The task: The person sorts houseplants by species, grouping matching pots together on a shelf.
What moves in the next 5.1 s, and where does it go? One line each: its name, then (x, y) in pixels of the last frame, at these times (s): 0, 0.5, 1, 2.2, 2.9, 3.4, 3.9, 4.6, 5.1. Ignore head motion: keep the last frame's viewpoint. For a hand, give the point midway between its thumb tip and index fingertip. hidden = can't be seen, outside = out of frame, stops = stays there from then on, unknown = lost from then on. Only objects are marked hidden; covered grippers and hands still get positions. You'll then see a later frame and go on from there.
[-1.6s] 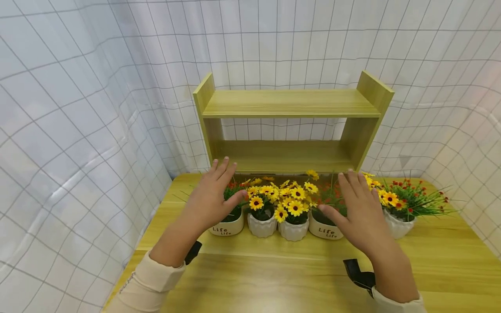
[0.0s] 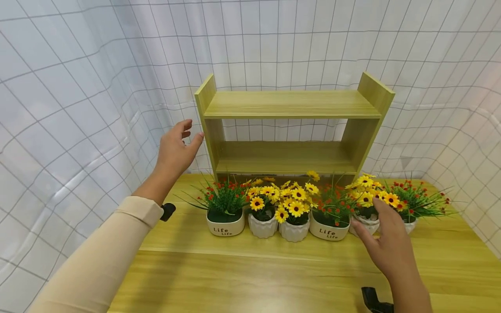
yellow sunflowers in white ribbed pot with twine: (367, 207) (367, 207) (367, 207) (367, 207) (355, 199) (355, 198) (358, 197) (364, 192) (367, 181)
left hand: (191, 126) (198, 125) (205, 125) (202, 123) (203, 124) stops
right hand: (355, 210) (365, 217) (367, 218) (364, 218) (363, 215) (361, 214) (366, 214) (376, 210) (384, 198)

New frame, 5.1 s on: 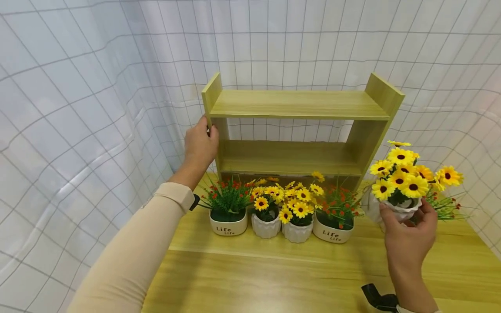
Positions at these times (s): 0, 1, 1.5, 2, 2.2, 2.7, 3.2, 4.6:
yellow sunflowers in white ribbed pot with twine: (402, 190) (411, 117) (399, 93) (387, 81) (380, 82) (372, 77) (364, 72) (360, 67)
right hand: (390, 201) (403, 129) (393, 106) (378, 94) (372, 94) (367, 86) (361, 82) (360, 105)

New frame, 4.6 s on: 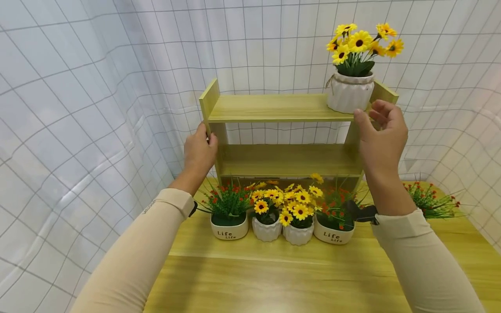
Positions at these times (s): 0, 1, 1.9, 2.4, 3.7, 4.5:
right hand: (355, 106) (324, 223) (297, 231) (296, 227) (293, 217) (292, 218)

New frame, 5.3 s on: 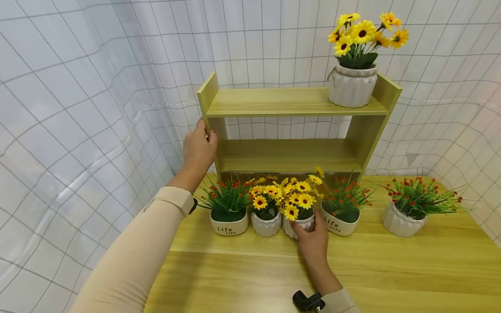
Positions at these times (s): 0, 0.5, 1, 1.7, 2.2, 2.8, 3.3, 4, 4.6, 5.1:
yellow sunflowers in white ribbed pot: (299, 204) (298, 205) (298, 204) (311, 199) (335, 180) (348, 122) (339, 83) (328, 78) (318, 71) (313, 68)
right hand: (291, 212) (291, 213) (291, 214) (303, 209) (324, 191) (335, 140) (330, 108) (322, 95) (313, 86) (306, 84)

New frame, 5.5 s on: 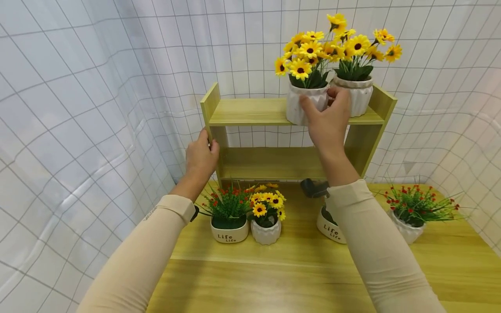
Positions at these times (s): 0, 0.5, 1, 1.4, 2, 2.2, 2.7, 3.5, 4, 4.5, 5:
left hand: (206, 140) (207, 139) (207, 140) (206, 141) (205, 132) stops
right hand: (305, 93) (301, 92) (301, 90) (297, 119) (289, 201) (280, 215) (264, 231) (260, 221) (260, 217) (262, 216) (269, 215)

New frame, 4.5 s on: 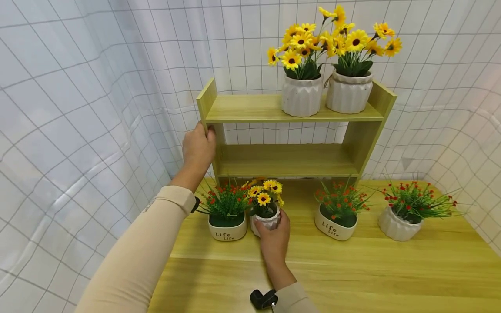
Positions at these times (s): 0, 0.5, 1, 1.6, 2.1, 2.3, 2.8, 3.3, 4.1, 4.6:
yellow sunflowers in white ribbed pot: (265, 207) (272, 206) (279, 200) (283, 184) (286, 161) (286, 147) (279, 107) (261, 93) (254, 78) (244, 72)
right hand: (259, 213) (266, 212) (273, 206) (278, 192) (281, 168) (281, 155) (274, 119) (259, 106) (249, 92) (239, 87)

